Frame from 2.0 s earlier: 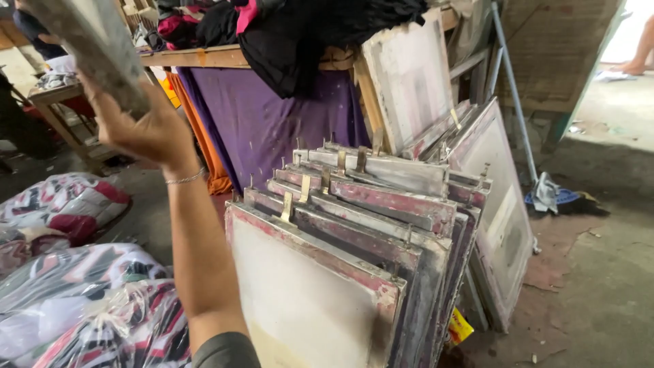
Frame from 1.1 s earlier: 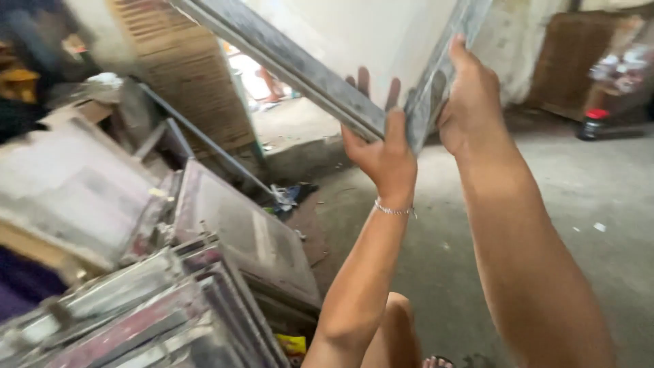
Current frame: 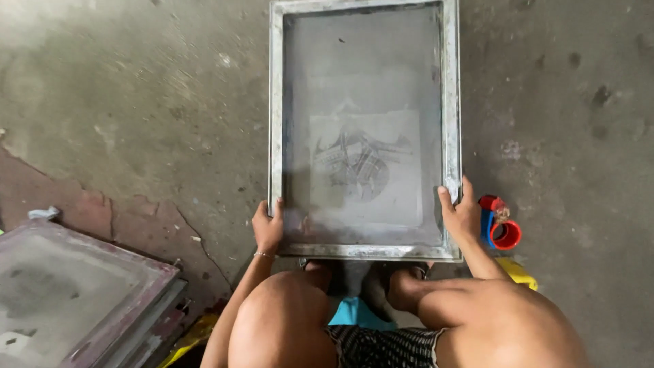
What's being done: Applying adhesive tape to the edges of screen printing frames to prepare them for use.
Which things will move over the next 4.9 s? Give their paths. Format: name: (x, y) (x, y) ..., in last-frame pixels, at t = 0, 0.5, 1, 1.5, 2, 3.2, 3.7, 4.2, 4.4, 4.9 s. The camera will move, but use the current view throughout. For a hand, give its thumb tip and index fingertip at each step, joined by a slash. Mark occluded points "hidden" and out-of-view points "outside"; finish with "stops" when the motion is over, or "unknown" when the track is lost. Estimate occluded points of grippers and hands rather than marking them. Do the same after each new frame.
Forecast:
red and blue tape dispenser: (499, 224) (499, 224) (498, 216) (423, 210) (407, 219) (517, 215) (519, 230) stops
strip of clear tape: hidden hidden hidden hidden hidden (378, 219) (418, 225) (367, 223) stops
left hand: (280, 199)/(277, 208) (286, 200)/(283, 203) (292, 200)/(284, 202) (375, 204)/(382, 174) (386, 207)/(383, 203) (372, 198)/(368, 200) (397, 214)/(394, 214) (315, 209)/(315, 207) (316, 219)/(316, 216) (319, 225)/(314, 213)
right hand: (443, 189)/(462, 179) (455, 196)/(463, 190) (478, 221)/(497, 232) (416, 233)/(439, 226) (401, 245)/(415, 230) (514, 205)/(506, 223) (413, 234)/(395, 184) (423, 228)/(422, 226) (430, 228)/(430, 222) (422, 224)/(436, 216)

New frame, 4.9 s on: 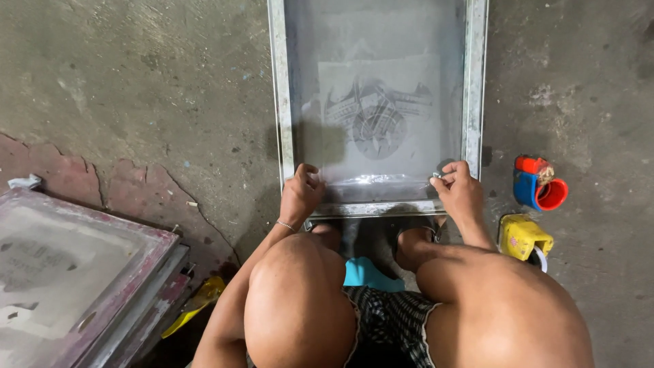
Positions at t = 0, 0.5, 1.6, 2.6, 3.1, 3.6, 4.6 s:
red and blue tape dispenser: (538, 184) (538, 184) (538, 184) (434, 178) (414, 191) (490, 168) (533, 184)
strip of clear tape: (376, 185) (379, 185) (387, 193) (396, 212) stops
strip of clear tape: hidden hidden hidden hidden (360, 179) (406, 171) (379, 173)
left hand: (321, 185)/(315, 173) (324, 184)/(316, 176) (334, 216)/(334, 190) (430, 174)/(434, 167) (344, 166)/(342, 165) (349, 186)/(352, 187) (337, 168)/(331, 166)
right hand: (433, 181)/(448, 172) (433, 181)/(447, 175) (469, 192)/(472, 187) (423, 207)/(431, 180) (414, 218)/(429, 197) (486, 173)/(492, 193) (426, 192)/(429, 195)

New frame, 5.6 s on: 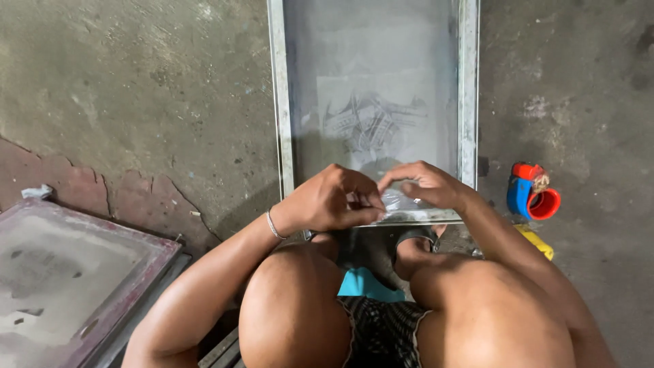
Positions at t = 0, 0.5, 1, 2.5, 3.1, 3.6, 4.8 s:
red and blue tape dispenser: (532, 192) (532, 192) (532, 192) (532, 192) (532, 192) (532, 192) (409, 102)
strip of clear tape: (388, 196) (386, 180) (378, 195) (373, 198) (378, 197) stops
left hand: (383, 216)/(380, 210) (333, 166)/(332, 162) (320, 199)/(319, 189) (341, 234)/(345, 206) (344, 231)/(343, 206) (331, 236)/(337, 214) (369, 77)/(370, 76)
right hand: (403, 186)/(377, 192) (445, 199)/(441, 197) (441, 197)/(445, 198) (396, 209)/(403, 211) (421, 188)/(434, 198) (501, 189)/(538, 209) (416, 135)/(443, 117)

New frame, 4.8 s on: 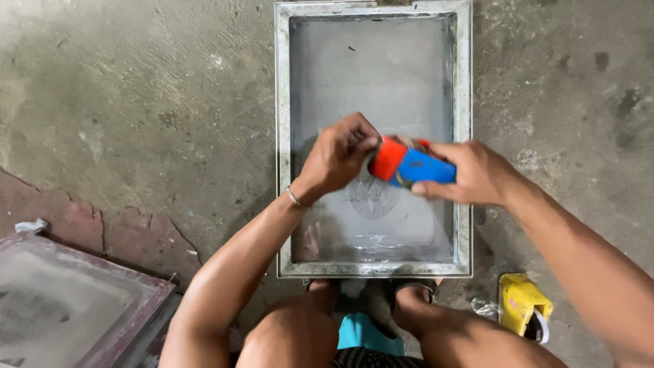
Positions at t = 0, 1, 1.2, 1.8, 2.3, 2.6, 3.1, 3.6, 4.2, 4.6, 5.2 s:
red and blue tape dispenser: (411, 164) (540, 152) (536, 153) (538, 163) (538, 163) (538, 163) (538, 163) (538, 163) (538, 163) (514, 155) (417, 193)
strip of clear tape: hidden (421, 159) (416, 183) (380, 144) (372, 121) (373, 120) (374, 121) (379, 122) (383, 117) stops
left hand: (374, 142)/(375, 141) (393, 167)/(393, 167) (402, 176)/(401, 175) (325, 125)/(326, 124) (316, 123)/(322, 117) (318, 126)/(322, 119) (320, 128)/(314, 114) (344, 148)/(335, 116) (344, 152)/(341, 120) (376, 168)/(377, 144) (401, 188)/(402, 181)
right hand: (419, 197)/(444, 180) (527, 154)/(535, 176) (509, 160)/(523, 151) (436, 164)/(437, 163) (424, 128)/(428, 125) (423, 127)/(432, 121) (424, 128)/(434, 115) (398, 149)/(420, 120) (533, 168)/(554, 184) (490, 174)/(507, 186) (415, 224)/(415, 204)

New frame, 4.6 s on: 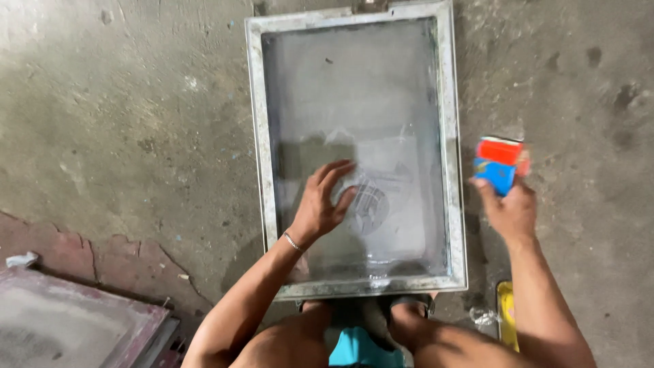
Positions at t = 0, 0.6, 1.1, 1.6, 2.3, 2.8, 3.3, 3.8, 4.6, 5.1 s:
red and blue tape dispenser: (500, 166) (392, 225) (384, 152) (495, 116) (523, 163) stops
strip of clear tape: hidden hidden (337, 149) (378, 183) (375, 207) (362, 146) (349, 119) (350, 116) (351, 117) (299, 188)
left hand: (355, 190)/(355, 165) (377, 219)/(379, 209) (332, 132)/(331, 134) (368, 165)/(366, 167) (353, 183)/(356, 179) (292, 133)/(289, 127) (294, 128)/(280, 105) (298, 128)/(282, 106) (337, 157)/(335, 127) (286, 165)/(257, 138)
right hand: (479, 183)/(497, 193) (396, 251)/(396, 229) (390, 166)/(416, 167) (495, 108)/(495, 130) (411, 254)/(399, 238) (441, 158)/(442, 157) (413, 120)/(418, 118) (411, 118)/(418, 117) (363, 155)/(371, 120) (453, 164)/(471, 146)

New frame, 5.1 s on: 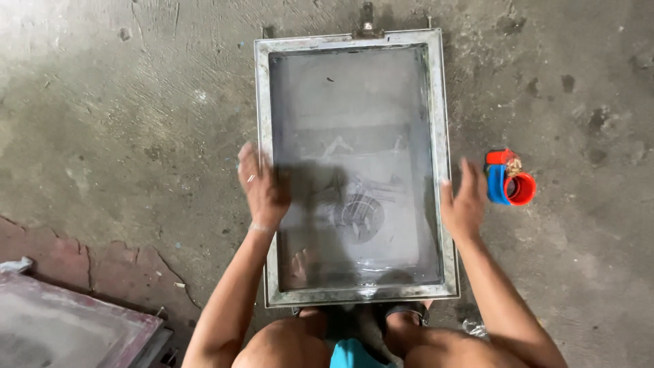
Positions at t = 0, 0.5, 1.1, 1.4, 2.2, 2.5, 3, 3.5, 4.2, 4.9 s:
aluminium screen printing frame: (355, 168) (367, 107) (339, 124) (331, 186) (337, 195) stops
red and blue tape dispenser: (509, 178) (509, 178) (509, 178) (509, 178) (505, 173) (460, 204) (400, 267) (389, 268) (497, 236) (603, 364)
strip of clear tape: hidden hidden hidden hidden hidden hidden hidden (335, 258) (405, 244) (422, 330)
left hand: (287, 175)/(262, 148) (269, 181)/(268, 179) (223, 229)/(228, 248) (265, 268)/(266, 289) (302, 295)/(293, 313) (346, 265)/(348, 243) (388, 265)/(387, 256) (319, 241)/(320, 238) (345, 275)/(346, 276) (394, 310)/(397, 304)
right hand: (444, 176)/(460, 160) (548, 210)/(571, 199) (506, 204)/(483, 205) (480, 196)/(469, 216) (486, 189)/(508, 190) (443, 229)/(464, 213) (398, 295)/(417, 285) (393, 293)/(427, 287) (487, 236)/(501, 253) outside/(432, 333)

